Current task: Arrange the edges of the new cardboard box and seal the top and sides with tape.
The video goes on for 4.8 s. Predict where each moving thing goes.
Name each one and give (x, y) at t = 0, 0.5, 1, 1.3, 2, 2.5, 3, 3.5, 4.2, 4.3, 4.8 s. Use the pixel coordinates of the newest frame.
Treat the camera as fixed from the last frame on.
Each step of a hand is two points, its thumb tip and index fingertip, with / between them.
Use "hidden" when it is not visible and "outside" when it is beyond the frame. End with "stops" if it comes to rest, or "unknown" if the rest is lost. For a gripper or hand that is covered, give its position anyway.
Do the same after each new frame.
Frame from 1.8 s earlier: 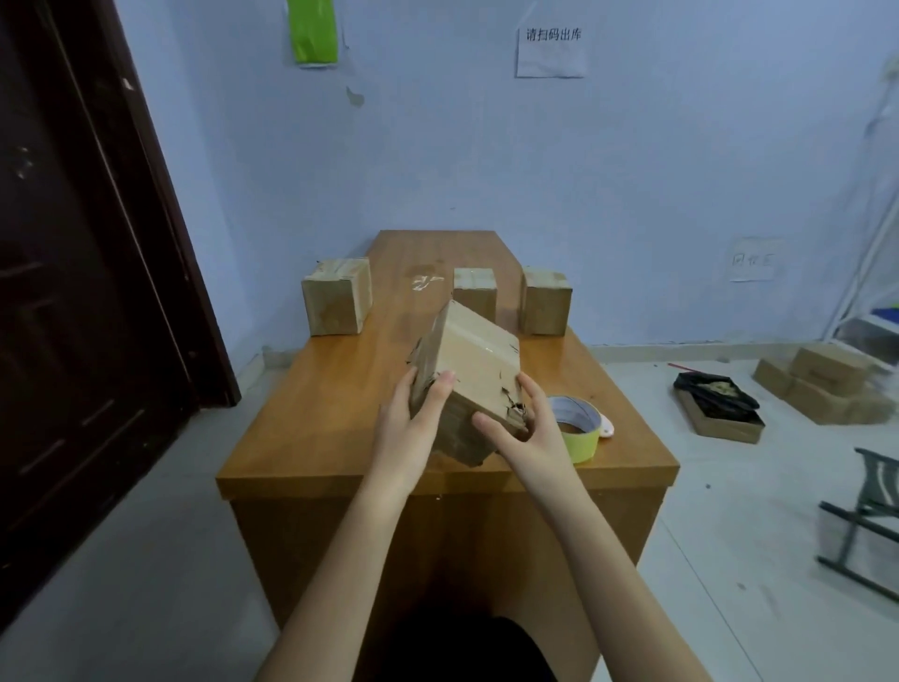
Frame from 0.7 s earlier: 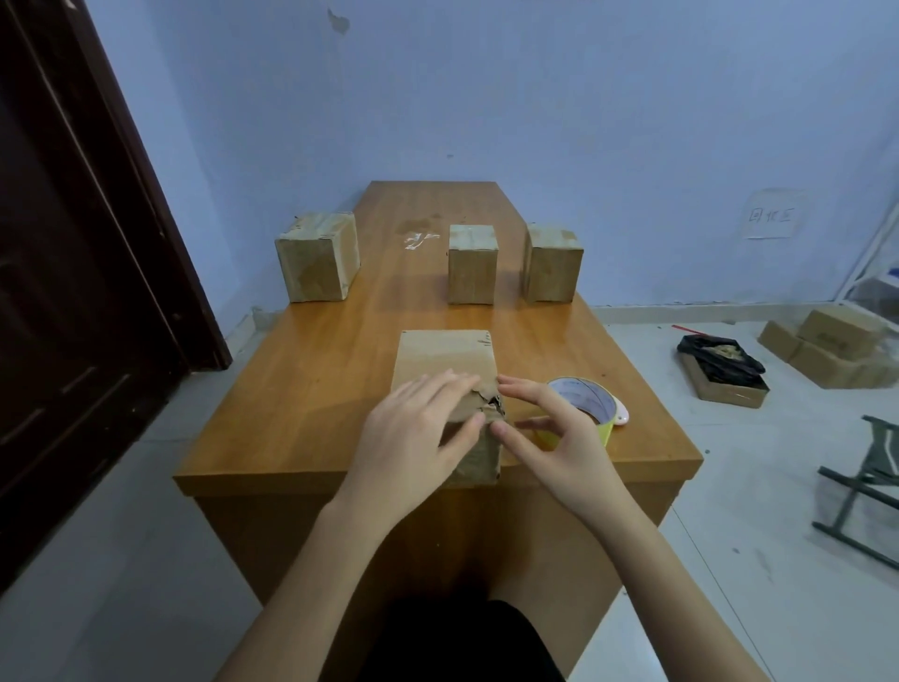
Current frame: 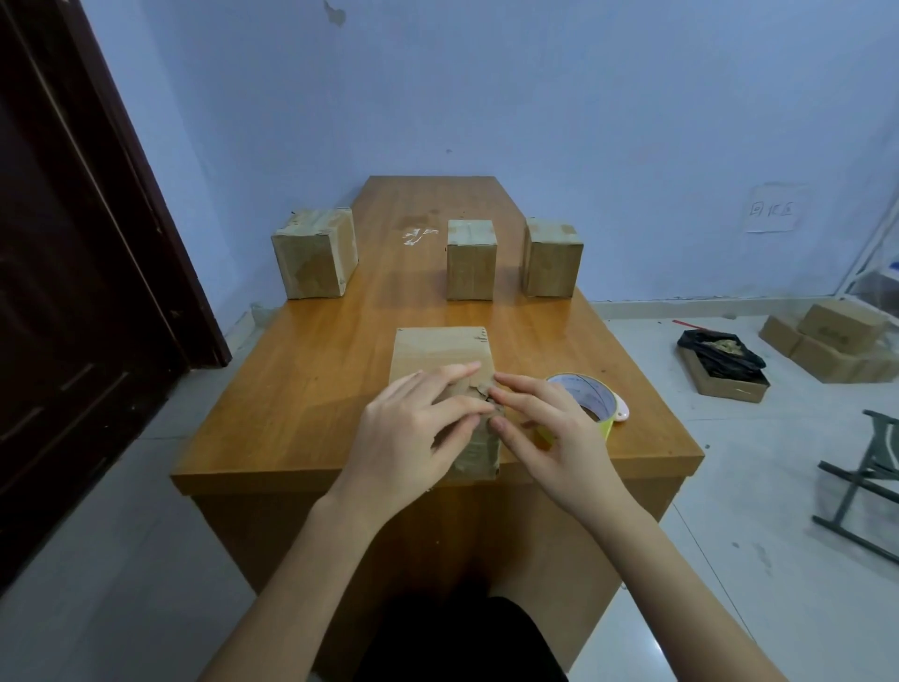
yellow tape roll: (584, 405) (584, 405) (584, 405) (568, 411) (583, 385) (583, 364) (567, 347) (563, 346) (543, 349) (544, 359) (571, 392)
left hand: (479, 414)/(489, 405) (477, 413)/(473, 367) (476, 421)/(481, 385) (481, 416)/(485, 391) (522, 365)/(508, 308) (534, 317)/(534, 329) (505, 302)/(502, 323) (462, 319)/(469, 340) (448, 313)/(437, 361) (454, 323)/(441, 364) (417, 341)/(398, 371)
right hand: (493, 418)/(485, 387) (491, 421)/(488, 397) (492, 420)/(490, 401) (540, 402)/(553, 370) (571, 430)/(604, 342) (586, 397)/(596, 317) (564, 365)/(589, 314) (549, 336)/(580, 322) (563, 324)/(563, 332) (561, 326)/(564, 344) (541, 349)/(584, 370)

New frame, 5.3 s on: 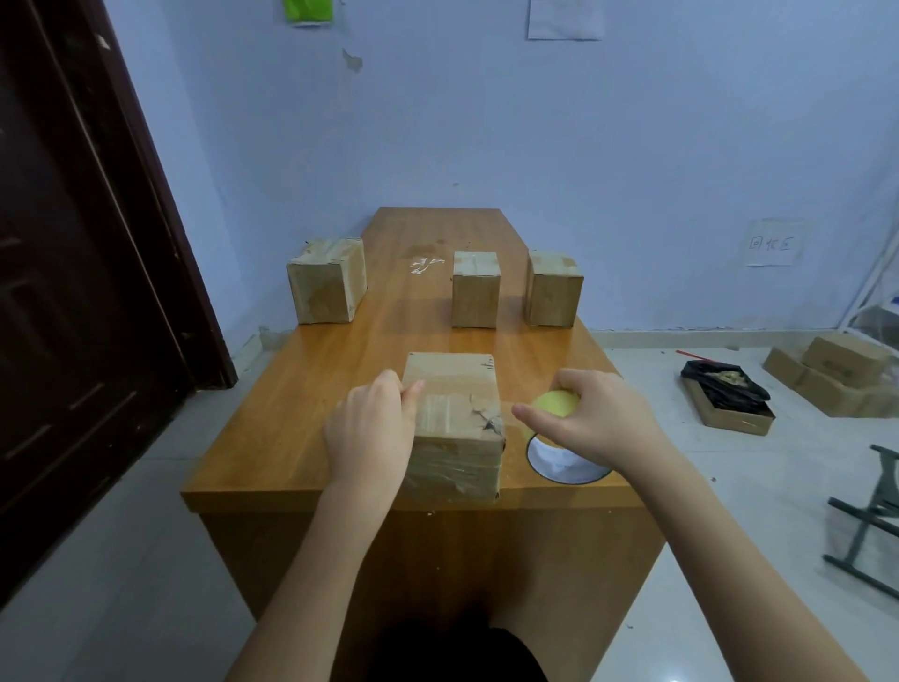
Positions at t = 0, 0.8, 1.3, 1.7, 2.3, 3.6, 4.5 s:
cardboard box with torn corner: (451, 420) (449, 419) (448, 420) (437, 413) (428, 417) (430, 392) (450, 410)
yellow tape roll: (567, 437) (563, 448) (561, 450) (559, 445) (540, 449) (526, 404) (508, 361)
left hand: (419, 378)/(402, 404) (419, 378)/(401, 379) (416, 380)/(377, 378) (518, 435)/(504, 376) (459, 446)/(394, 359) (474, 416)/(453, 347) (432, 412)/(426, 361)
right hand: (514, 398)/(560, 407) (491, 411)/(550, 417) (489, 410)/(539, 405) (486, 406)/(552, 412) (468, 409)/(517, 397) (511, 432)/(517, 405) (522, 365)/(520, 356)

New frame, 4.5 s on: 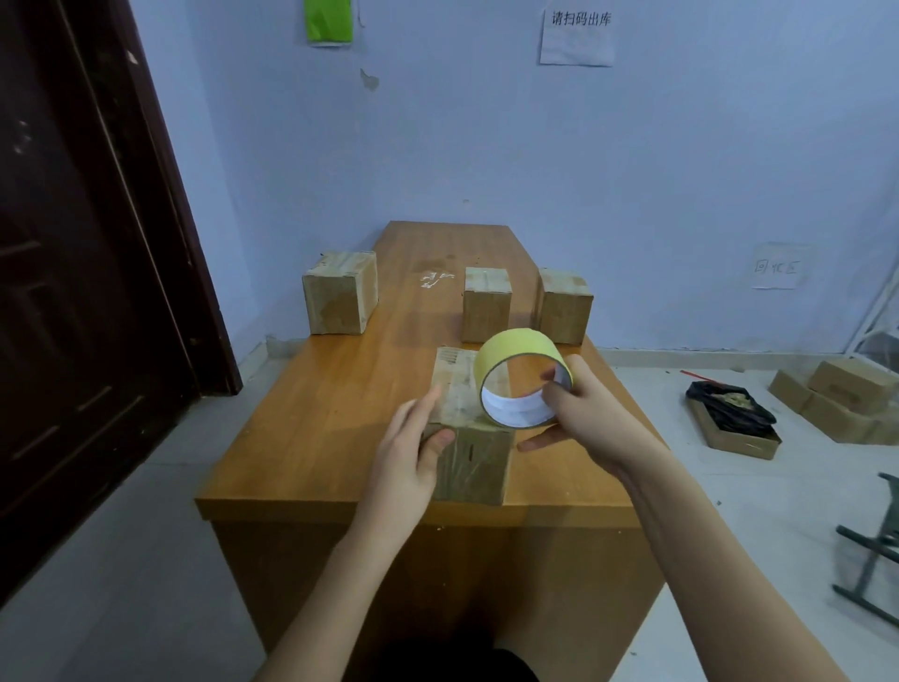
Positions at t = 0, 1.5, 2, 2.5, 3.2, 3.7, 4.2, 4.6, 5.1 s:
yellow tape roll: (523, 378) (552, 417) (550, 417) (548, 414) (534, 395) (485, 386) (503, 388) (514, 389) (528, 389)
left hand: (447, 426)/(441, 376) (497, 429)/(474, 369) (502, 433)/(493, 359) (516, 432)/(520, 361) (475, 423)/(467, 363) (473, 438)/(445, 375) (475, 438)/(446, 380) (494, 448)/(455, 375) (495, 450)/(460, 375)
right hand: (536, 382)/(534, 374) (527, 430)/(530, 430) (525, 430)/(528, 431) (526, 429)/(528, 431) (535, 407)/(535, 400) (482, 402)/(502, 394) (510, 392)/(520, 383) (524, 396)/(518, 390) (528, 401)/(529, 396)

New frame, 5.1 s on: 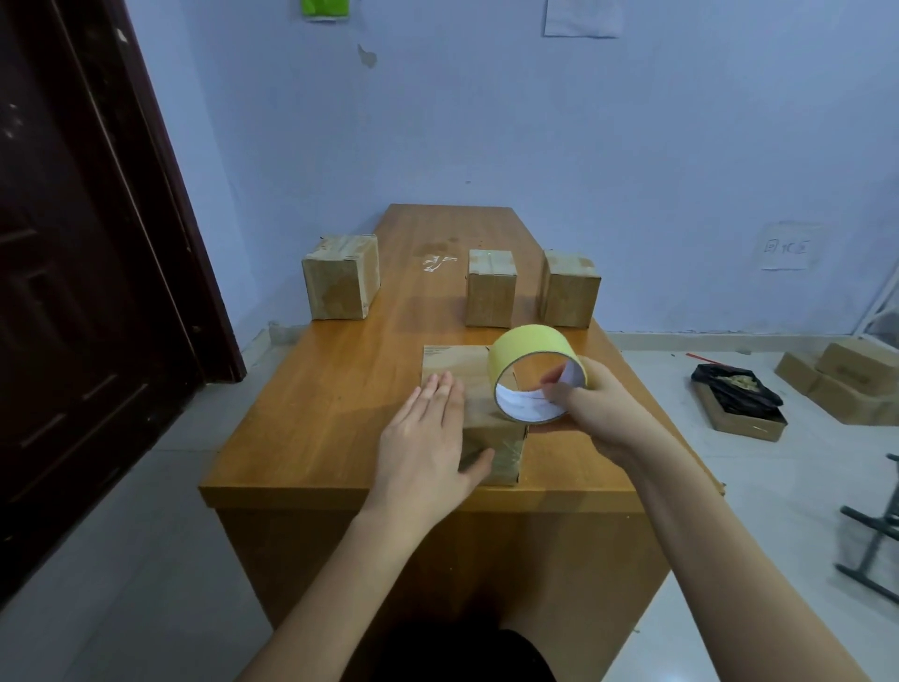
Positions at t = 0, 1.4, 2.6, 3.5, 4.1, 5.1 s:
cardboard box with torn corner: (472, 413) (469, 405) (485, 400) (459, 414) (458, 411) (461, 407)
yellow tape roll: (537, 374) (565, 414) (554, 375) (471, 360) (500, 361) (537, 370)
left hand: (503, 437)/(466, 360) (520, 427)/(523, 363) (508, 414)/(483, 350) (445, 430)/(410, 398) (469, 418)/(445, 356) (484, 434)/(452, 350)
right hand: (537, 386)/(537, 381) (537, 428)/(547, 430) (542, 392)/(538, 393) (493, 370)/(488, 358) (514, 374)/(507, 364) (524, 387)/(529, 386)

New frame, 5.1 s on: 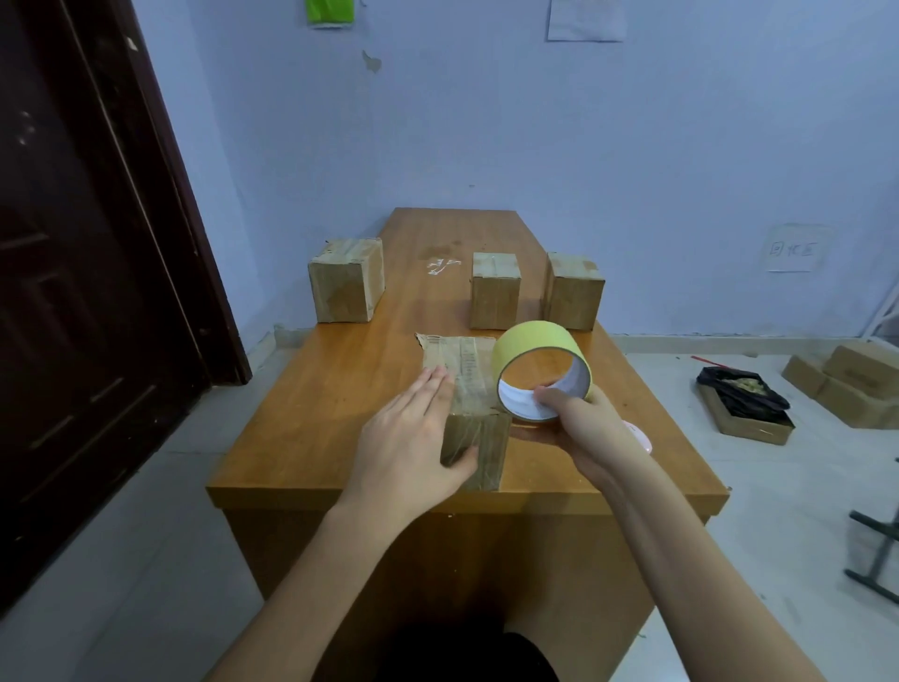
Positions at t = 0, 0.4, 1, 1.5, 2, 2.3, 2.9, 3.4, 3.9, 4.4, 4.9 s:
cardboard box with torn corner: (465, 408) (465, 407) (466, 408) (464, 400) (465, 399) (484, 411) (460, 424) (465, 420) (469, 421) stops
yellow tape roll: (541, 371) (552, 405) (553, 403) (558, 394) (543, 384) (540, 378) (484, 381) (525, 382) (546, 390) (546, 392) (569, 437)
left hand: (488, 435)/(456, 351) (486, 428)/(461, 355) (471, 428)/(447, 357) (522, 417)/(515, 351) (484, 421)/(476, 375) (480, 416)/(469, 362) (471, 448)/(432, 377) (478, 463)/(439, 376) (480, 465)/(442, 378) (475, 478)/(430, 394) (482, 457)/(447, 380)
right hand: (528, 389)/(533, 387) (524, 421)/(527, 423) (527, 418)/(529, 422) (536, 401)/(547, 402) (530, 403)/(524, 404) (550, 387)/(545, 390) (505, 386)/(499, 363) (533, 386)/(533, 377) (546, 411)/(538, 396) (550, 409)/(545, 404) (565, 444)/(570, 440)

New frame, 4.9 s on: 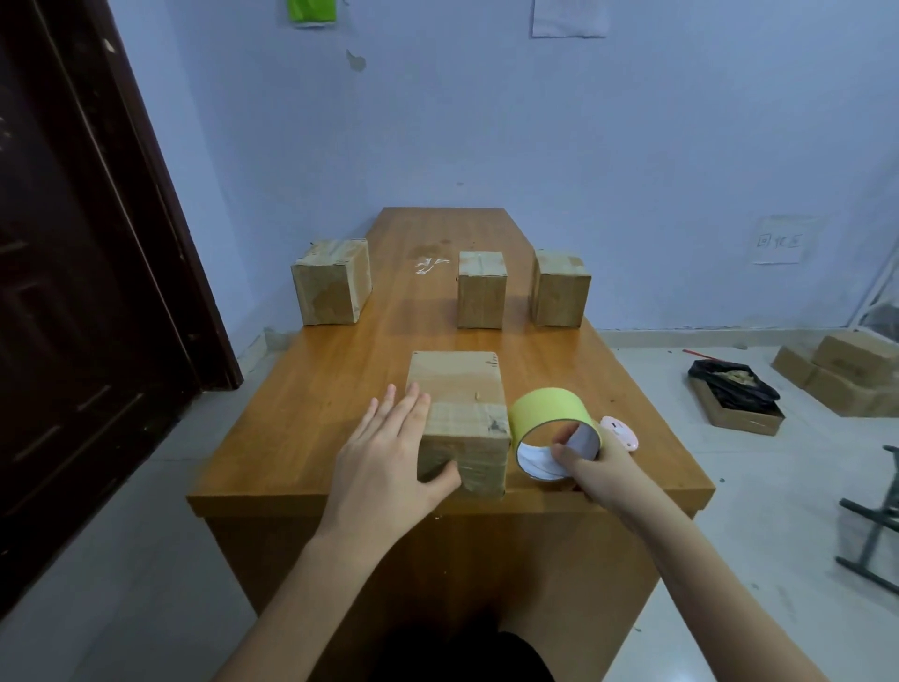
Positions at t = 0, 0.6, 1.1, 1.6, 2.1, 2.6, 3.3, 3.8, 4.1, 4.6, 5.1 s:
cardboard box with torn corner: (458, 419) (446, 410) (440, 404) stops
yellow tape roll: (555, 435) (541, 432) (531, 432) (539, 442) (547, 434) (530, 442) stops
small pink oval cutter: (620, 433) (620, 433) (620, 433) (620, 433) (620, 433) (619, 420) (619, 401) (613, 398) (612, 401) (517, 403) (518, 411)
left hand: (466, 458)/(430, 381) (510, 428)/(501, 364) (497, 422)/(494, 361) (501, 427)/(493, 358) (501, 441)/(497, 361) (500, 444)/(496, 362) (500, 444)/(495, 364) (503, 445)/(497, 364) (503, 442)/(496, 363) stops
right hand: (551, 442)/(556, 438) (536, 433)/(569, 396) (524, 395)/(506, 397) (518, 383)/(522, 360) (482, 441)/(485, 388) (604, 391)/(606, 396) (603, 402)/(599, 403) (608, 379)/(591, 409) (606, 377)/(589, 412) (508, 391)/(508, 388) (517, 393)/(506, 397)

